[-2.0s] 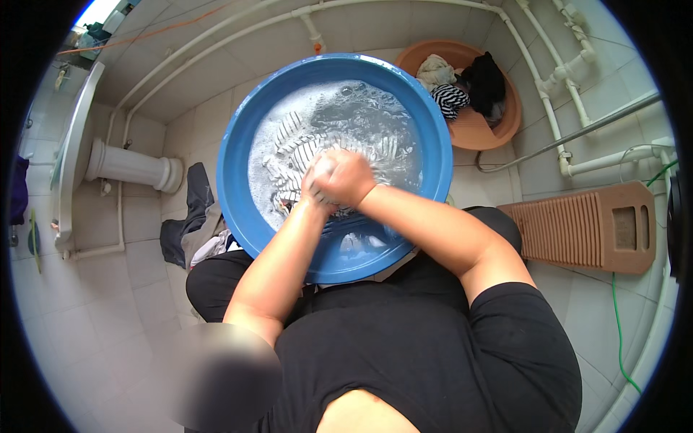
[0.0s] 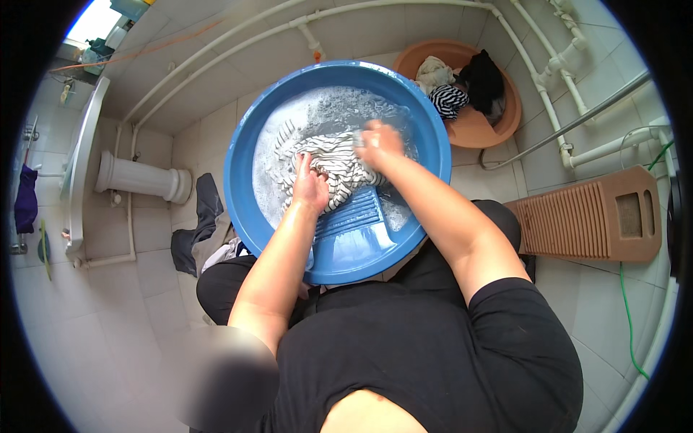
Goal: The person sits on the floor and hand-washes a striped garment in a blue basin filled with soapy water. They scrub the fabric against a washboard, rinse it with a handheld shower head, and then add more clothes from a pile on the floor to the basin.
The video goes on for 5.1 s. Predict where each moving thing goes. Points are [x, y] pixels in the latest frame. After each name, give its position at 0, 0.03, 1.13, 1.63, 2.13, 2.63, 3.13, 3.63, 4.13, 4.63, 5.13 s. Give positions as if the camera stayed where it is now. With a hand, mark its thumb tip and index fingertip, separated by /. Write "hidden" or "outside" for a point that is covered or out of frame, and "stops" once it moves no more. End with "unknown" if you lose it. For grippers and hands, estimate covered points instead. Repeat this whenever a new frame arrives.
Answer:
white garment with thin black stripes: [334, 165] [334, 166] [334, 177] [325, 179] [306, 185] [324, 188] [338, 174] [289, 182] [328, 183] [337, 173] [301, 169]
left hand: [303, 153]/[311, 150] [301, 153]/[312, 149] [327, 189]/[327, 171] [274, 175]/[302, 168] [279, 158]/[306, 153] [303, 161]/[321, 155] [304, 161]/[301, 151] [297, 165]/[310, 162] [306, 159]/[322, 156] [293, 161]/[310, 149] [297, 166]/[309, 163]
right hand: [355, 147]/[365, 139] [344, 152]/[352, 142] [333, 156]/[326, 150] [373, 138]/[376, 140] [313, 191]/[308, 178] [311, 147]/[325, 150] [362, 148]/[373, 140] [287, 190]/[298, 184] [329, 141]/[342, 144] [361, 147]/[377, 139] [281, 210]/[285, 200]

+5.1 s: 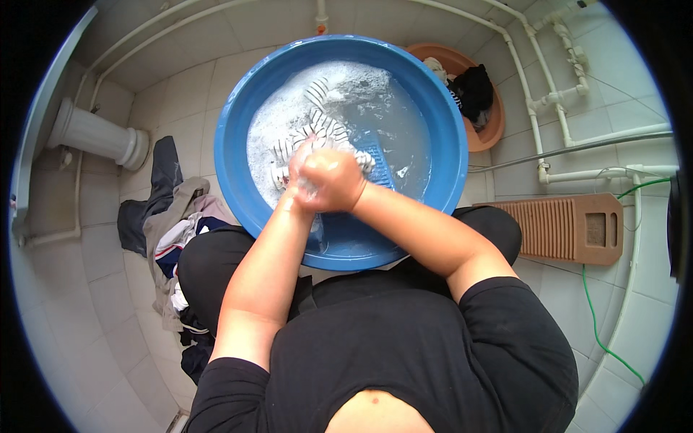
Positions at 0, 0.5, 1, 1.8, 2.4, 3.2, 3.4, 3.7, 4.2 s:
white garment with thin black stripes: [323, 139] [327, 166] [348, 152] [329, 148] [348, 156] [330, 139] [334, 159] [343, 158] [348, 162]
left hand: [309, 136]/[325, 135] [317, 135]/[331, 139] [305, 130]/[317, 123] [309, 134]/[325, 144] [309, 126]/[333, 123] [310, 131]/[328, 139] [315, 125]/[327, 127] [321, 119]/[318, 130] [343, 150]/[335, 141]
right hand: [299, 182]/[305, 170] [331, 133]/[339, 134] [370, 130]/[384, 125] [301, 180]/[314, 177] [371, 129]/[383, 126] [308, 174]/[321, 175] [344, 125]/[355, 134] [379, 132]/[391, 133] [375, 138]/[390, 138]

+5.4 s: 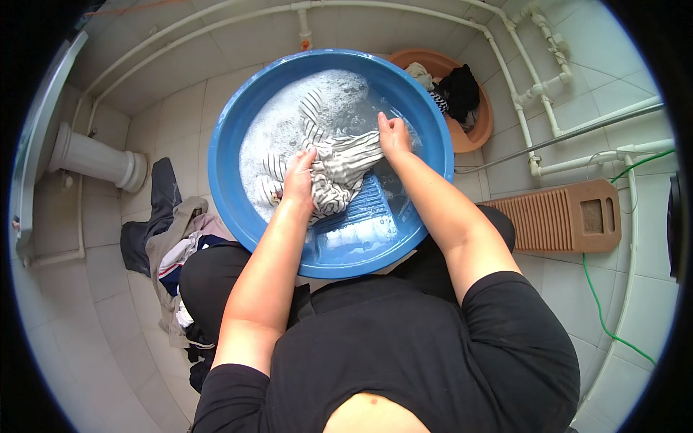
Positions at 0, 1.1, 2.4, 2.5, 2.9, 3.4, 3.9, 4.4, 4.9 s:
white garment with thin black stripes: [336, 168] [319, 141] [329, 187] [327, 191] [330, 180] [320, 176] [339, 161] [339, 159] [322, 177]
left hand: [313, 149]/[317, 146] [295, 153]/[310, 150] [294, 182]/[288, 181] [289, 177]/[284, 176] [287, 198]/[281, 185] [272, 156]/[275, 152] [301, 187]/[293, 167] [300, 192]/[294, 181] [303, 173]/[316, 159]
right hand: [371, 120]/[381, 130] [300, 169]/[303, 170] [378, 185]/[372, 180] [367, 185]/[370, 178] [394, 146]/[392, 138] [365, 162]/[366, 156] [388, 134]/[398, 137] [386, 156]/[397, 150] [363, 171]/[351, 153]

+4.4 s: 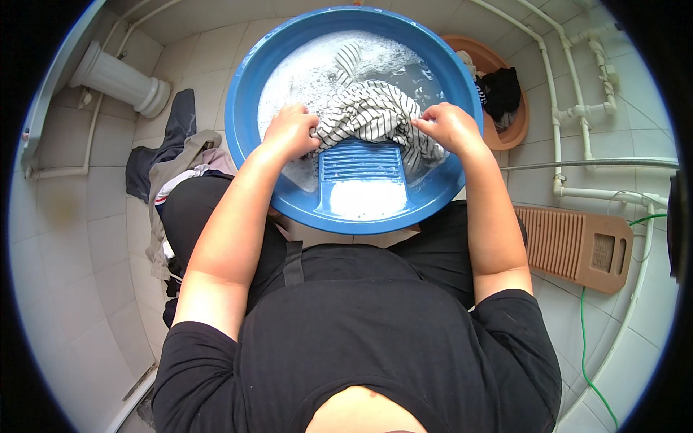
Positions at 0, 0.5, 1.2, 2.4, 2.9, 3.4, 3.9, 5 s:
white garment with thin black stripes: [366, 114] [344, 124] [356, 116] [359, 117] [356, 117] [356, 117] [356, 117] [362, 123]
left hand: [318, 138]/[314, 125] [325, 111]/[342, 101] [320, 106]/[316, 97] [317, 140]/[316, 136] [324, 144]/[317, 139] [326, 144]/[318, 138] [326, 144]/[318, 139] [339, 153]/[345, 128]
right hand: [415, 122]/[428, 121] [388, 131]/[380, 110] [408, 104]/[417, 100] [408, 123]/[413, 110] [406, 121]/[410, 119] [409, 112]/[412, 110] [411, 111]/[414, 109] [399, 133]/[400, 106]

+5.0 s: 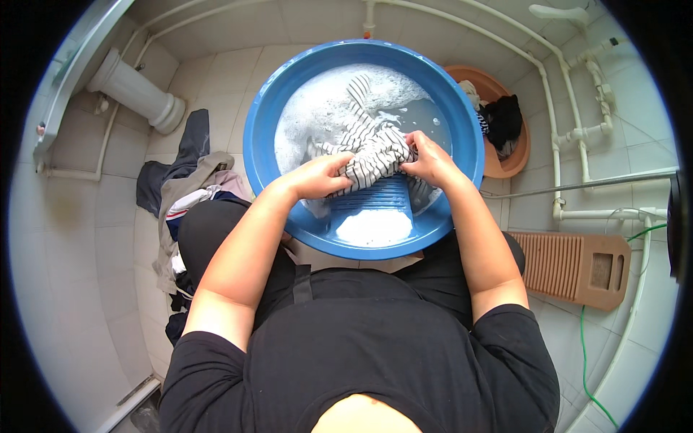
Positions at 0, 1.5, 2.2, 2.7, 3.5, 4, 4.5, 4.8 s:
white garment with thin black stripes: [370, 155] [356, 170] [371, 161] [374, 152] [369, 156] [357, 171] [357, 167] [370, 150]
left hand: [348, 183]/[354, 159] [344, 125]/[359, 126] [348, 130]/[354, 128] [335, 120]/[351, 122] [334, 120]/[358, 128] [339, 122]/[353, 122] [351, 125]/[368, 129] [338, 122]/[354, 124]
right hand: [405, 164]/[406, 138] [348, 127]/[360, 127] [396, 141]/[416, 145] [319, 178]/[327, 166] [399, 120]/[412, 124] [345, 153]/[351, 146] [362, 120]/[370, 133] [402, 119]/[415, 118]

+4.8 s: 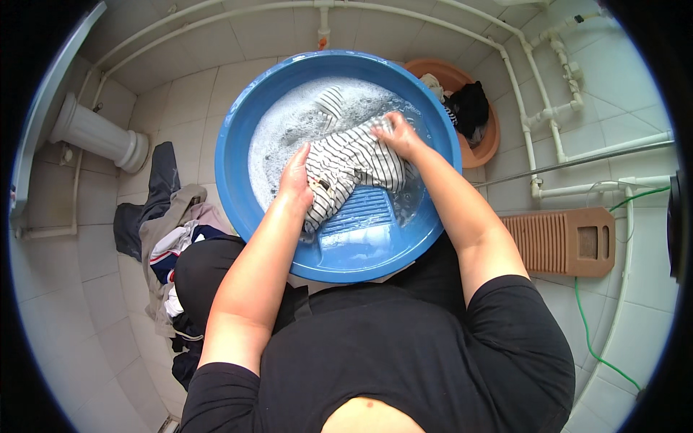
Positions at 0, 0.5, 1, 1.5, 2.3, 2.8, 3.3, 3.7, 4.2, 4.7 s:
white garment with thin black stripes: [346, 165] [333, 176] [375, 159] [368, 167] [342, 168] [341, 195] [359, 171] [352, 200] [358, 196] [355, 187]
left hand: [311, 142]/[327, 141] [316, 140]/[333, 138] [325, 147]/[339, 150] [324, 152]/[335, 156] [314, 142]/[324, 139] [321, 147]/[334, 149] [337, 150]/[348, 152] [338, 191]/[334, 172] [329, 178]/[319, 176] [309, 191]/[299, 177]
right hand: [375, 128]/[386, 124] [345, 164]/[343, 150] [323, 162]/[337, 169] [316, 183]/[330, 188] [356, 145]/[359, 130] [326, 155]/[338, 158] [375, 144]/[381, 146] [368, 166]/[378, 157] [369, 156]/[379, 151] [421, 124]/[424, 124]

